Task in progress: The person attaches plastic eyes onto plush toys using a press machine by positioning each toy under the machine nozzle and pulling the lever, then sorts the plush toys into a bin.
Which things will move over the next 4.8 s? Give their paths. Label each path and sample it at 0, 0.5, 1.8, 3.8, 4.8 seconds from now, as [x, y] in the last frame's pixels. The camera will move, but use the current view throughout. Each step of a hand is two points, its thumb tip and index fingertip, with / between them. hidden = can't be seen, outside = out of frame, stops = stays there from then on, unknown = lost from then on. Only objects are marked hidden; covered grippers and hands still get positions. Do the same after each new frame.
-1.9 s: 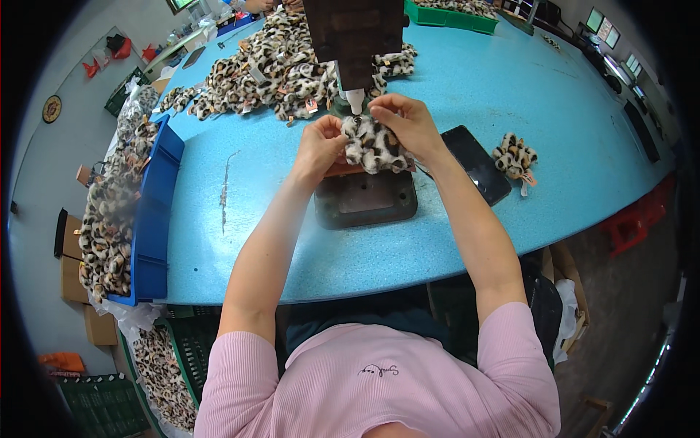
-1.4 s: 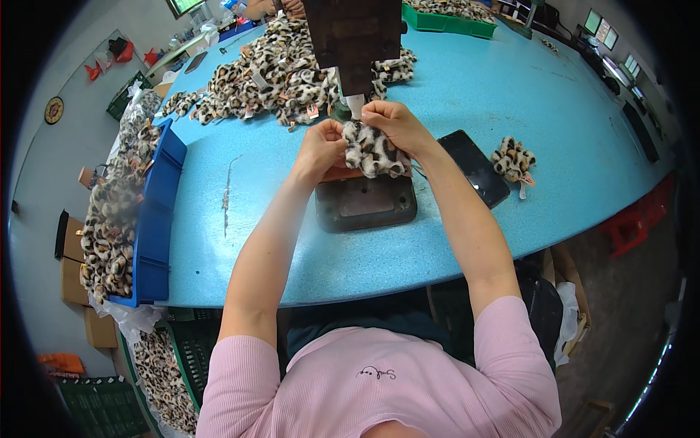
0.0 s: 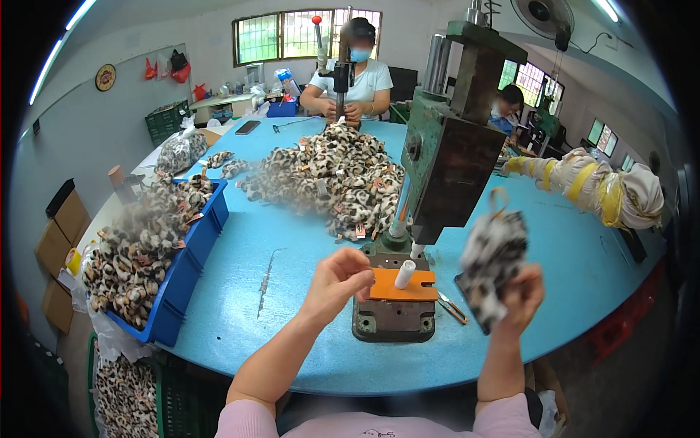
leopard-print plush toy: [492, 258] [497, 275] stops
left hand: [372, 275]/[366, 269] [255, 371]/[252, 344] outside/[121, 360] [334, 229]/[342, 219] [342, 298]/[331, 274]
right hand: [507, 285]/[513, 282] [509, 289]/[515, 281] [472, 288]/[472, 284] [614, 345]/[601, 363] [373, 306]/[381, 281]

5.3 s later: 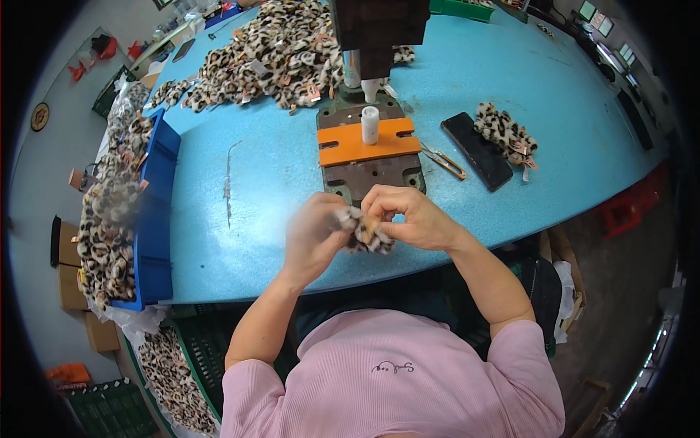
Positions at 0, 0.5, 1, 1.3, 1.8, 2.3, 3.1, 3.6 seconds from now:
leopard-print plush toy: [363, 229] [371, 164] [370, 143] [366, 144] [367, 141] [371, 143] [383, 182] [366, 137]
left hand: [350, 231]/[349, 216] [356, 151]/[343, 147] [344, 117]/[333, 118] [343, 127]/[340, 127] [376, 132]/[369, 118] [361, 126]/[347, 113] [355, 170]/[347, 165] [343, 121]/[350, 111]
right hand: [378, 231]/[372, 225] [382, 145]/[384, 142] [379, 114]/[377, 112] [379, 124]/[376, 118] [528, 28]/[506, 16] [575, 114]/[543, 98] [401, 158]/[398, 164] [378, 111]/[380, 110]

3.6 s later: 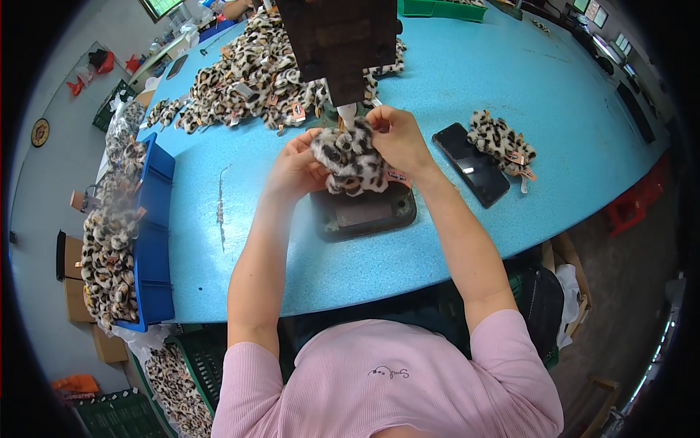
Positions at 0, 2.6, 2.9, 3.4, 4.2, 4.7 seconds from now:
leopard-print plush toy: [351, 160] [368, 192] [363, 152] [366, 152] [369, 155] [362, 154]
left hand: [326, 146]/[333, 134] [346, 164]/[344, 157] [338, 136]/[334, 128] [340, 145]/[332, 137] [354, 167]/[337, 133] [349, 168]/[331, 136]
right hand: [363, 131]/[365, 129] [377, 147]/[375, 137] [363, 117]/[365, 119] [362, 136]/[360, 127] [359, 119]/[355, 121] [358, 126]/[364, 128]

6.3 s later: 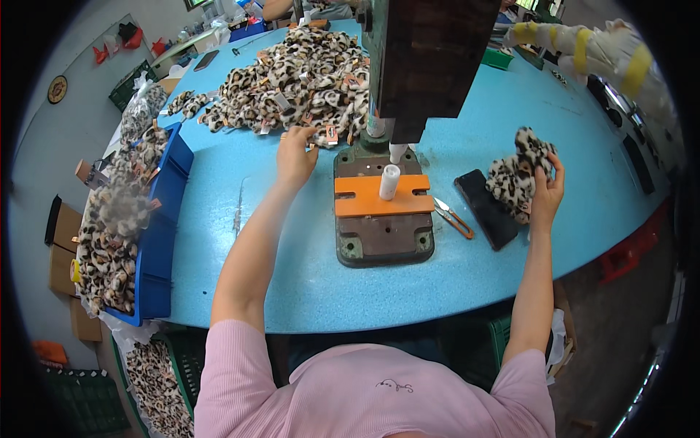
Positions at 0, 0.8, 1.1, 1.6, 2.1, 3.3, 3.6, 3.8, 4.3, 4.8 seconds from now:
leopard-print plush toy: [506, 180] [500, 182] [487, 179] hidden hidden hidden hidden hidden hidden hidden
leopard-print plush toy: [535, 153] [512, 178] [500, 170] [419, 247] [406, 268] [337, 284] [317, 279] [168, 183] [152, 155] hidden
leopard-print plush toy: [325, 131] [227, 226] [327, 291] [380, 290] [367, 300] [306, 314] [289, 311] [166, 220] hidden hidden
left hand: [315, 145]/[315, 132] [217, 228]/[220, 199] [316, 263]/[323, 255] [395, 241]/[398, 225] [374, 247]/[388, 247] [303, 265]/[318, 267] [275, 258]/[289, 261] [152, 182]/[158, 186] [134, 165]/[132, 167] [142, 183]/[125, 165]
right hand: [539, 166]/[546, 152] [508, 181]/[514, 172] [508, 197]/[511, 194] [441, 275]/[450, 270] [418, 245]/[416, 241] [342, 251]/[338, 244] [346, 250]/[338, 244] [373, 257]/[368, 253] [407, 250]/[405, 248] [410, 251]/[407, 251]

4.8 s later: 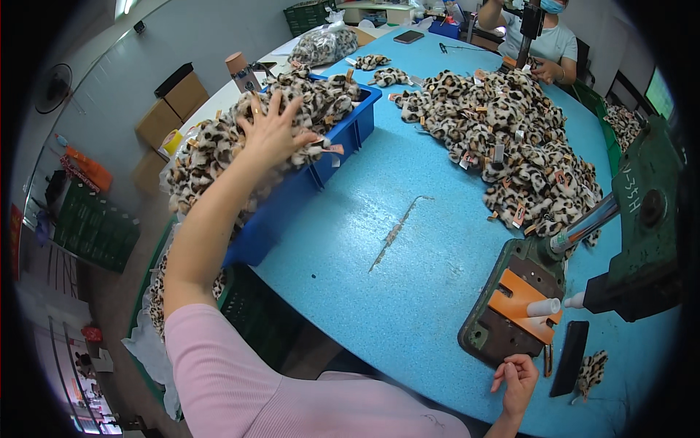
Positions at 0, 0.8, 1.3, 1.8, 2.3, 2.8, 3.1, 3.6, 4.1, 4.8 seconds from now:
leopard-print plush toy: hidden hidden hidden hidden hidden hidden hidden hidden [495, 147] [484, 323]
left hand: [308, 124]/[297, 93] [252, 164]/[244, 137] [261, 191]/[254, 166] [231, 179]/[214, 155] [220, 154]/[217, 140] [279, 105]/[264, 87] [287, 114]/[282, 98] [331, 103]/[329, 92] [494, 169]/[488, 161] [471, 322]/[488, 308]
right hand: [508, 363]/[506, 361] [512, 363]/[509, 362] [512, 358]/[509, 359] [510, 360]/[509, 356] [512, 357]/[510, 355] [510, 361]/[508, 360] [506, 363]/[506, 360] [500, 371]/[500, 365] [505, 388]/[506, 382] [485, 343]/[499, 328]

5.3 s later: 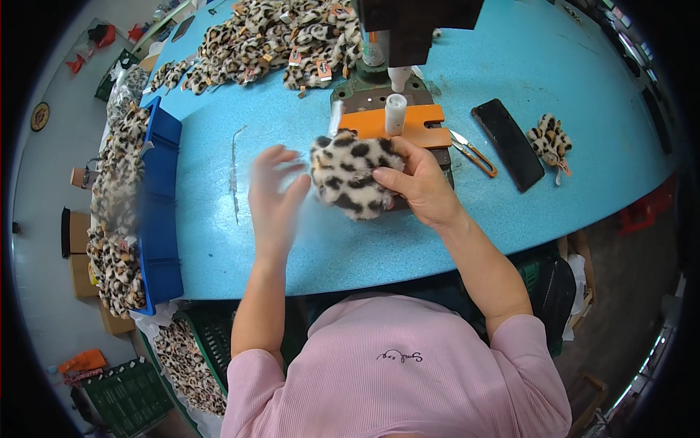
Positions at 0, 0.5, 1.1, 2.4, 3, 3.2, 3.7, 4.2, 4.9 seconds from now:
leopard-print plush toy: [352, 173] [372, 212] [398, 225] [393, 138] [393, 141] [392, 139] [391, 134] [393, 130] [390, 137]
left hand: [319, 189]/[303, 152] [350, 214]/[347, 210] [373, 216]/[372, 196] [371, 116]/[375, 104] [398, 128]/[391, 103] [399, 129]/[391, 102] [396, 127]/[392, 107] [397, 125]/[392, 104] [364, 111]/[374, 111]
right hand: [375, 172]/[367, 151] [403, 154]/[383, 167] [395, 197]/[395, 196] [398, 119]/[403, 115] [398, 101]/[398, 98] [397, 95]/[396, 96] [394, 93]/[392, 96] unknown

